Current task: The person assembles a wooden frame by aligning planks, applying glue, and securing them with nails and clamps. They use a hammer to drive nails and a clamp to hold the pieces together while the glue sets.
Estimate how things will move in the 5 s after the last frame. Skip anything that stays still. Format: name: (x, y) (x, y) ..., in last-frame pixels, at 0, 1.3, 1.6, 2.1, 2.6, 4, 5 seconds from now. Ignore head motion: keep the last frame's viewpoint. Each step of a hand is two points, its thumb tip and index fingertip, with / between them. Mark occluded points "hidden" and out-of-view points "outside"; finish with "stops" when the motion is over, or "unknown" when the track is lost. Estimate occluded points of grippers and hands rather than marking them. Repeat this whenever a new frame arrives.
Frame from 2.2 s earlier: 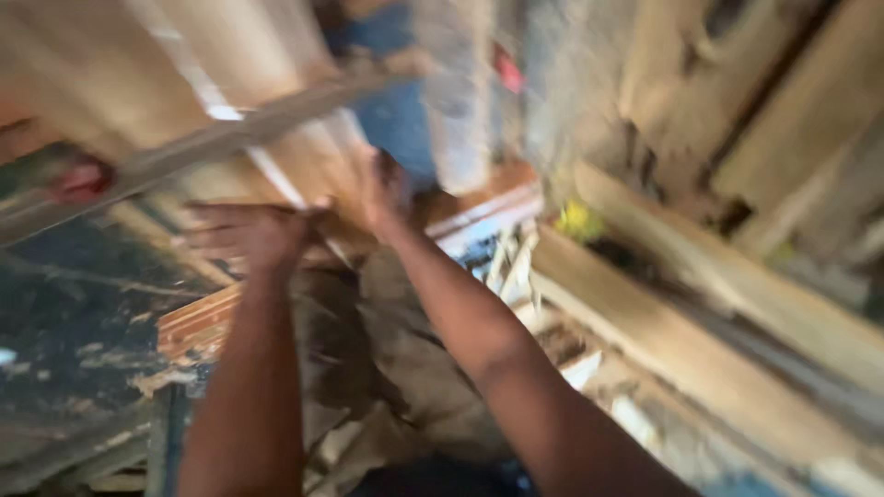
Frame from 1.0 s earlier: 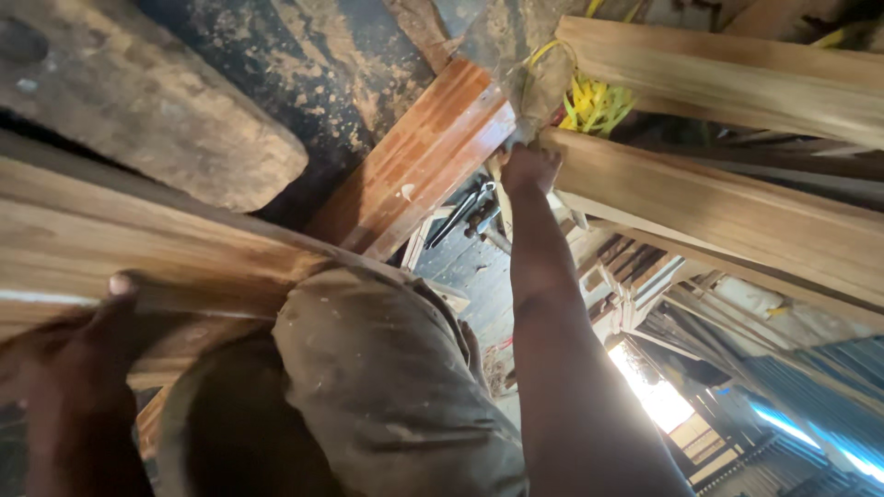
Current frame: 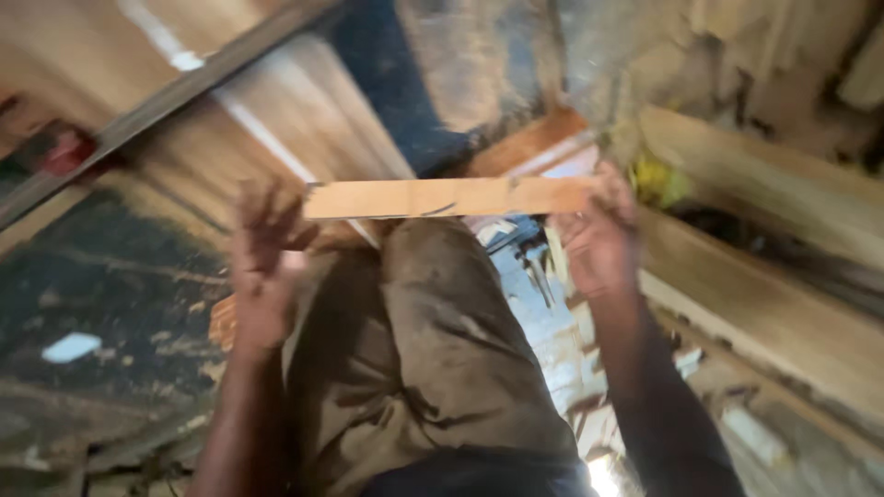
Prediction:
thin wooden strip with nails: (453, 197) (229, 166) (220, 158) (221, 151) (220, 150) (224, 141) (225, 140)
left hand: (291, 245)/(252, 192) (138, 228)/(126, 212) (145, 215)/(131, 203) (151, 213)/(140, 197) (157, 208)/(143, 193) (160, 198)/(139, 192) (256, 143)/(219, 124)
right hand: (593, 194)/(597, 168) (361, 99)/(357, 74) (356, 92)/(354, 60) (350, 94)/(350, 61) (360, 88)/(363, 56) (356, 80)/(358, 46) (364, 76)/(368, 42)

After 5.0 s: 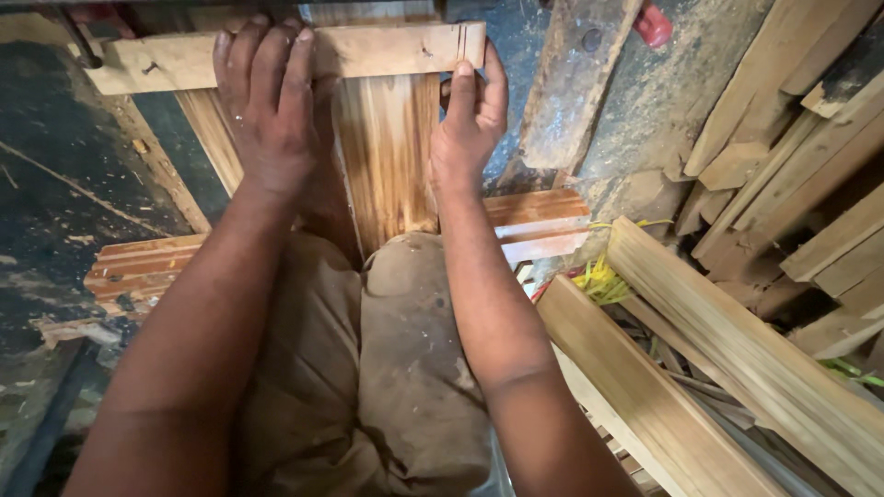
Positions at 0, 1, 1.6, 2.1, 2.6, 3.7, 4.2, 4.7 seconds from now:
thin wooden strip with nails: (287, 54) hidden (305, 62) (288, 73) (272, 69) stops
wooden-handled ball-peen hammer: hidden hidden hidden (526, 318) (492, 259) (458, 254) (461, 254) (525, 192)
right hand: (464, 67)/(481, 39) (480, 299)/(476, 301) (468, 284)/(470, 282) (511, 305)/(522, 295) (479, 309)/(489, 283) (455, 312)/(471, 284) (456, 311)/(472, 281) (475, 228)/(494, 212)

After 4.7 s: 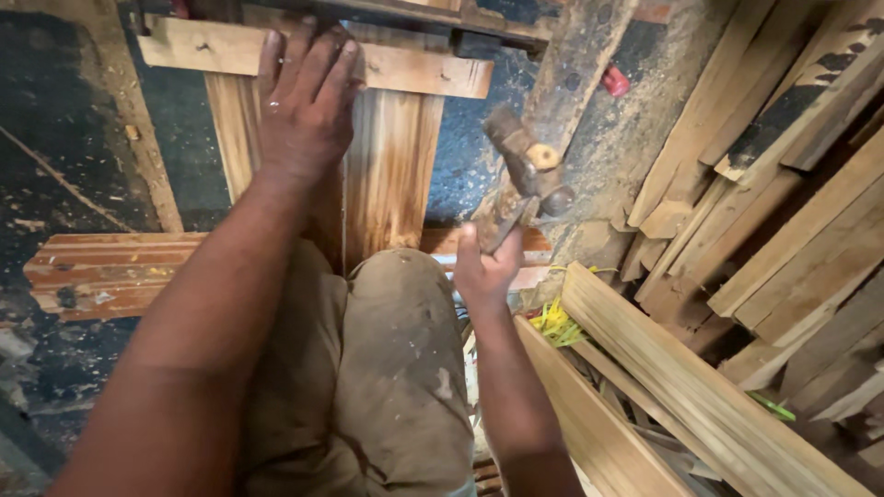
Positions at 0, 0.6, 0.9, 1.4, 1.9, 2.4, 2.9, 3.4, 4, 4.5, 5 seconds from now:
thin wooden strip with nails: (315, 59) (306, 63) (310, 59) (307, 67) (314, 52) (310, 53) (299, 58) (297, 53) (299, 56) (301, 56) (298, 67)
wooden-handled ball-peen hammer: (514, 196) (471, 148) (547, 236) (485, 164) (495, 123) (529, 148) (540, 203) (472, 157) (461, 121) (515, 208) (414, 124)
left hand: (355, 89)/(348, 50) (350, 86)/(346, 51) (344, 86)/(342, 52) (343, 82)/(343, 52) (347, 83)/(344, 50) (347, 80)/(337, 40) (319, 76)/(313, 26) (318, 75)/(309, 21) (320, 79)/(313, 22) (318, 77)/(310, 22) (312, 78)/(311, 26)
right hand: (468, 227)/(485, 213) (465, 197)/(480, 189) (481, 214)/(488, 210) (461, 205)/(467, 197) (461, 193)/(482, 185) (466, 209)/(485, 193) (453, 196)/(458, 194) (440, 194)/(457, 176) (438, 186)/(456, 166) (428, 184)/(441, 169) (427, 178)/(448, 158)

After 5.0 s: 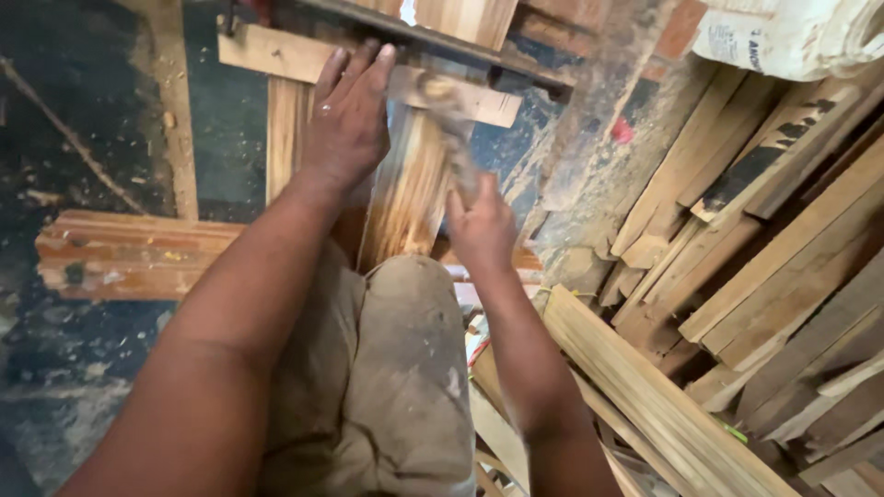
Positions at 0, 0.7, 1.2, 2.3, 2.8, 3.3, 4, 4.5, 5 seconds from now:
wooden-handled ball-peen hammer: (456, 138) (407, 152) (375, 118) (451, 229) (238, 173) (277, 117) (295, 266) (297, 196) (316, 105)
left hand: (377, 88)/(389, 44) (231, 56)/(242, 52) (219, 49)/(237, 49) (219, 51)/(237, 53) (227, 57)/(240, 55) (212, 54)/(233, 49) (213, 51)/(239, 49) (219, 52)/(244, 53) (228, 56)/(252, 60)
right hand: (462, 187)/(482, 172) (433, 216)/(452, 199) (427, 185)/(451, 166) (428, 207)/(441, 189) (350, 204)/(371, 173) (354, 186)/(380, 160) (358, 216)/(384, 188) (369, 197)/(390, 164) (371, 182)/(396, 156)

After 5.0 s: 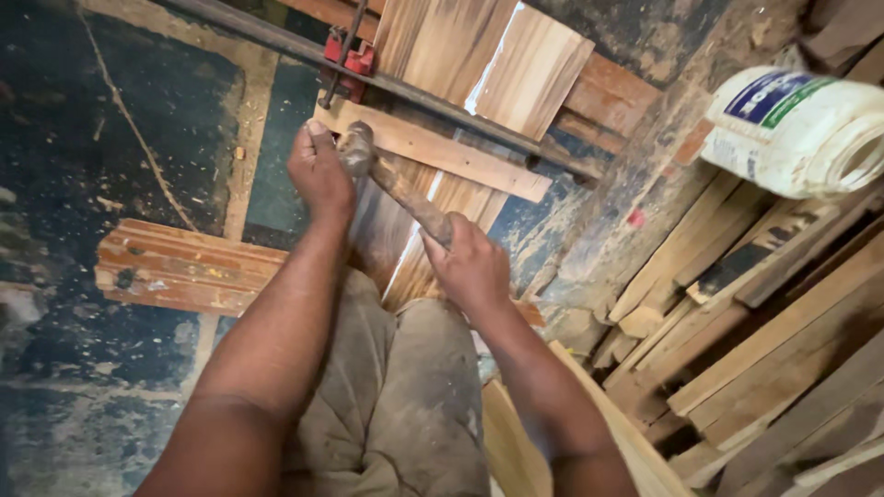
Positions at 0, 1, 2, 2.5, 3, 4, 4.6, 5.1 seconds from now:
wooden-handled ball-peen hammer: (395, 186) (490, 240) (517, 308) (496, 323) stops
long bar clamp with red jaw and wooden handle: (461, 119) (461, 119) (469, 121) (464, 126) (469, 122) (477, 115) (483, 105) (483, 98)
left hand: (313, 126)/(330, 129) (309, 125)/(331, 130) (441, 97)/(440, 85) (442, 29)/(426, 14) (441, 26)/(436, 16) (437, 35)/(429, 16) (299, 177)/(306, 184) (307, 179)/(314, 185)
right hand: (418, 246)/(443, 227) (482, 283)/(502, 269) (531, 329)/(538, 322) (606, 218)/(600, 235) (602, 217)/(596, 219) (625, 182)/(617, 168) (522, 150)/(539, 127) (445, 100)/(447, 92)

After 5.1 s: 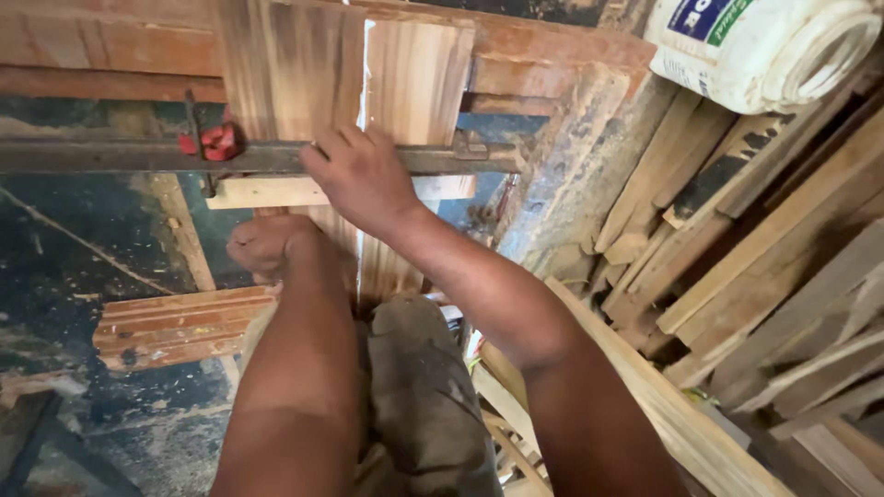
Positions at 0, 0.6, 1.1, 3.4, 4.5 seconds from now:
long bar clamp with red jaw and wooden handle: (359, 157) (353, 149) (326, 90) outside hidden
right hand: (323, 169)/(322, 161) (312, 162)/(305, 150) (251, 105)/(282, 109) (376, 10)/outside (518, 205)/(528, 197)

